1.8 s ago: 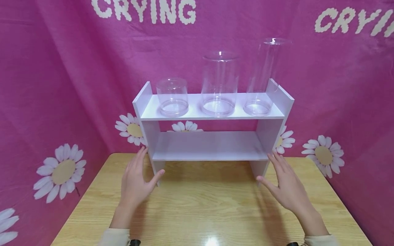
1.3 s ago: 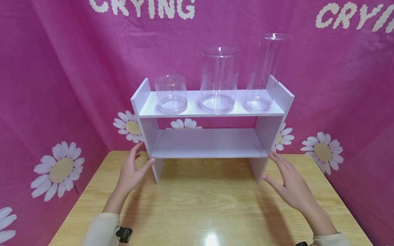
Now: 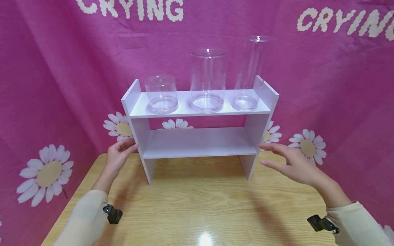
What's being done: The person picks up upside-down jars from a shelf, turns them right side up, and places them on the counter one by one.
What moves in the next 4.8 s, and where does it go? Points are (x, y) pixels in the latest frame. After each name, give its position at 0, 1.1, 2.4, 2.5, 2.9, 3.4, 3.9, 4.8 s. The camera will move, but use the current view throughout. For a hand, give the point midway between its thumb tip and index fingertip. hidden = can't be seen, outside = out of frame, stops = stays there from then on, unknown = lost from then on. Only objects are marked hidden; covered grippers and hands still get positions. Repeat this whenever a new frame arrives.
right hand: (260, 154) (276, 123) (285, 72) (284, 69) (279, 60) (266, 46) (253, 47) (254, 49)

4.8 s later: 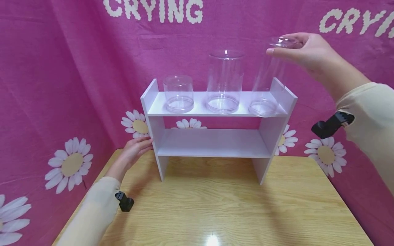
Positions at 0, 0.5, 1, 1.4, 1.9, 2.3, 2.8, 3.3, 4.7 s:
tall narrow clear jar: (272, 77) (273, 88) (273, 118) (272, 145) (267, 170) (264, 181) (259, 181) (248, 185) (227, 184)
left hand: (156, 138) (157, 138) (156, 137) (156, 138) (157, 138) (157, 139) (157, 150) (170, 169) (218, 187)
right hand: (274, 51) (279, 58) (277, 89) (275, 118) (268, 144) (263, 155) (260, 158) (254, 163) (237, 162)

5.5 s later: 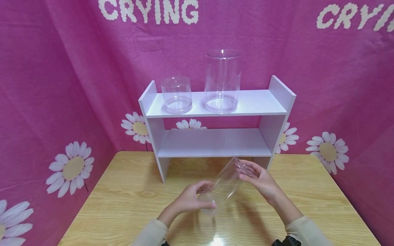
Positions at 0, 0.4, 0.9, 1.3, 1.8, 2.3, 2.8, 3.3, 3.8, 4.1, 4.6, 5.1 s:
tall narrow clear jar: (224, 185) (220, 187) (217, 194) (216, 197) (216, 197) (218, 197) (232, 199) (235, 196) (244, 191) (251, 191) (258, 192) (259, 192)
left hand: (217, 191) (209, 193) (207, 194) (209, 195) (210, 194) (209, 192) (186, 178) (160, 159) (156, 148) (156, 144) stops
right hand: (240, 166) (241, 169) (226, 191) (226, 192) (228, 191) (230, 190) (242, 194) (244, 194) (248, 195) (252, 195) (255, 195) (255, 197)

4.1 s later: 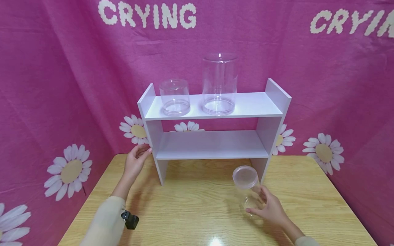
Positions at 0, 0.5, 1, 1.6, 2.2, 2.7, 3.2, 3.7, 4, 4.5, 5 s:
tall narrow clear jar: (249, 191) (256, 193) stops
right hand: (250, 196) (253, 197) (253, 198) (256, 197) (262, 183) (264, 174) (261, 157) (258, 128) (253, 114) (254, 96) (250, 84)

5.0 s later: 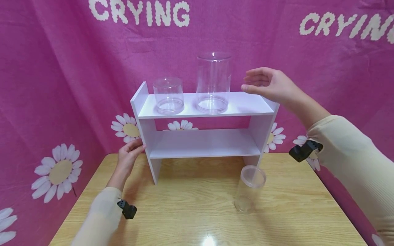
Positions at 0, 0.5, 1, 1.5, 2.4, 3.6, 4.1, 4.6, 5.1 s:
large wide clear jar: (213, 83) (213, 83) (213, 83) (212, 82) (213, 83) (217, 124) (220, 154) (220, 168) (219, 178)
left hand: (150, 141) (150, 141) (149, 141) (149, 141) (149, 141) (149, 141) (149, 141) (150, 141) (145, 153)
right hand: (243, 83) (236, 76) (226, 66) (219, 59) (216, 61) (220, 102) (220, 133) (220, 149) (222, 159)

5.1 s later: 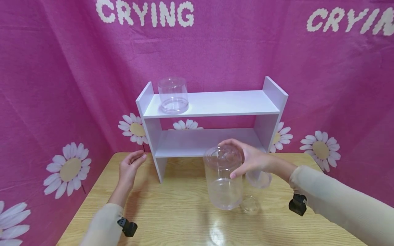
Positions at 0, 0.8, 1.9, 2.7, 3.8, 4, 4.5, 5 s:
large wide clear jar: (223, 177) (222, 183) (213, 181) (209, 182) (204, 183) (205, 182) (206, 184) (208, 188)
left hand: (151, 152) (173, 175) (206, 185) (203, 185) (199, 180) (199, 180) (200, 182) (204, 186)
right hand: (226, 159) (226, 167) (221, 166) (222, 166) (210, 181) (212, 180) (214, 180) (215, 184)

